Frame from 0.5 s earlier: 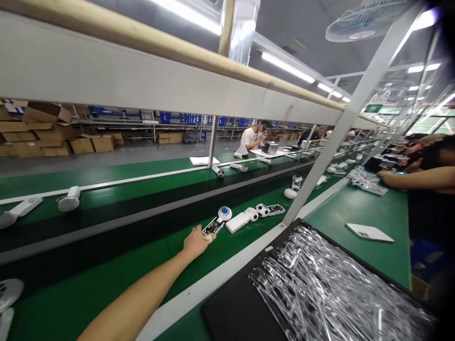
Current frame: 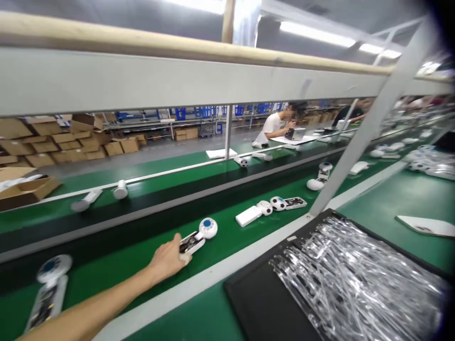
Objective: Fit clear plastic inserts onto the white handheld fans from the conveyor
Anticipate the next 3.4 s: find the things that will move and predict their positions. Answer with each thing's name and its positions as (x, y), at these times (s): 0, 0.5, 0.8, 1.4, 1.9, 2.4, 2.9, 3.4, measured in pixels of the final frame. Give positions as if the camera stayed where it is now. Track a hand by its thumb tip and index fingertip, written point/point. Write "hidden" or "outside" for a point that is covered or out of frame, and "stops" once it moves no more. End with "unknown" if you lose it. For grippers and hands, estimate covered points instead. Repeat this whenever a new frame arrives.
white handheld fan: (198, 237) outside hidden hidden hidden outside (20, 273) (20, 273)
soccer-pattern handheld fan: (254, 213) (254, 213) (254, 213) (254, 213) (254, 213) (254, 213) (171, 232) (10, 298)
clear plastic insert: hidden outside hidden hidden hidden outside (18, 284) (18, 284)
clear plastic insert: hidden outside outside outside outside outside (186, 339) (177, 291)
left hand: (186, 259)/(182, 252) outside outside outside outside (90, 326)/(107, 312) (194, 246)/(190, 221) (140, 240)/(155, 225)

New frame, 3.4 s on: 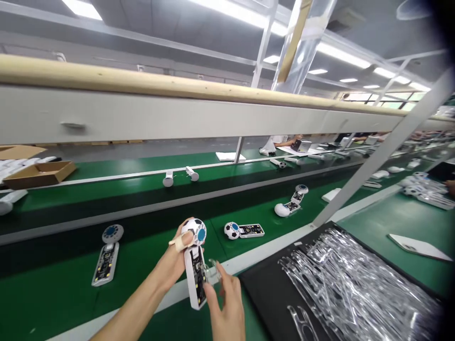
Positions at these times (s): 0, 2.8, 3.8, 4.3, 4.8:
soccer-pattern handheld fan: (244, 230) outside outside (126, 251) (126, 251)
white handheld fan: hidden (219, 234) (219, 234) (219, 234) (194, 246)
left hand: (191, 231)/(194, 220) (147, 279)/(145, 261) outside/(166, 321) (170, 235)/(156, 218) (195, 237)/(190, 227)
right hand: (211, 281)/(217, 264) outside/(196, 330) (202, 317)/outside unknown

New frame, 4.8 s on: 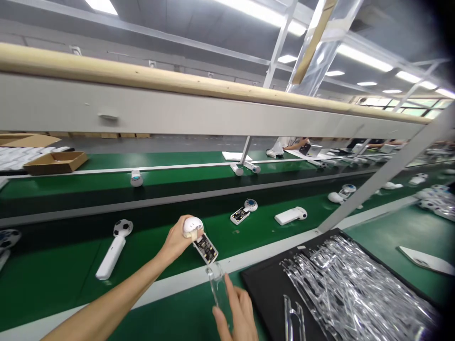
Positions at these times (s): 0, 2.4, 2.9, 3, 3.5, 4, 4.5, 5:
white handheld fan: (244, 211) (206, 223) (196, 224) (194, 226) (160, 258) (92, 339) (113, 318) outside
clear plastic insert: hidden hidden hidden hidden (185, 338) outside (134, 334) outside
left hand: (201, 231)/(196, 222) (218, 237)/(209, 215) (210, 217)/(205, 211) (208, 216)/(205, 214) (171, 222)/(170, 226) (111, 273)/(123, 264) (113, 275)/(133, 260) outside/(151, 310)

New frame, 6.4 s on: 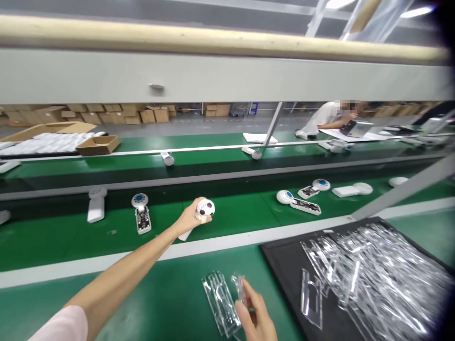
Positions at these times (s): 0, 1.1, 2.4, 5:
soccer-pattern handheld fan: (198, 218) (171, 286) (169, 209) hidden
white handheld fan: (299, 202) (299, 202) (257, 207) hidden
white handheld fan: (314, 189) (314, 189) (314, 189) (241, 202)
clear plastic insert: (240, 292) (195, 297) (169, 214) hidden
left hand: (210, 221)/(206, 202) (192, 282)/(192, 264) (254, 203)/(243, 195) (252, 210)/(247, 198)
right hand: (243, 296)/(241, 278) (222, 271)/(207, 275) unknown

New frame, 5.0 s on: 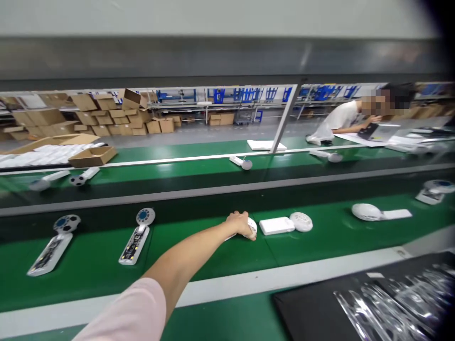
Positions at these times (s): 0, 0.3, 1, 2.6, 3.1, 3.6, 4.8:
white handheld fan: (242, 228) (187, 279) hidden hidden hidden hidden hidden
white handheld fan: (286, 224) (286, 224) (286, 224) (226, 238) (166, 279) hidden hidden
clear plastic insert: hidden (225, 315) outside hidden hidden hidden hidden
left hand: (257, 240)/(250, 220) (217, 236)/(207, 216) (146, 314)/(171, 291) (250, 244)/(243, 222) unknown

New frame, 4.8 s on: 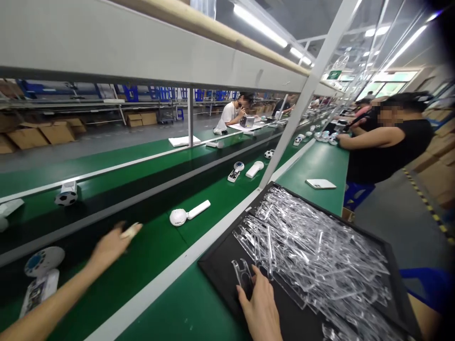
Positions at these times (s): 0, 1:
white handheld fan: (41, 279) outside
clear plastic insert: (243, 278) outside
right hand: (244, 284)/(249, 271) outside

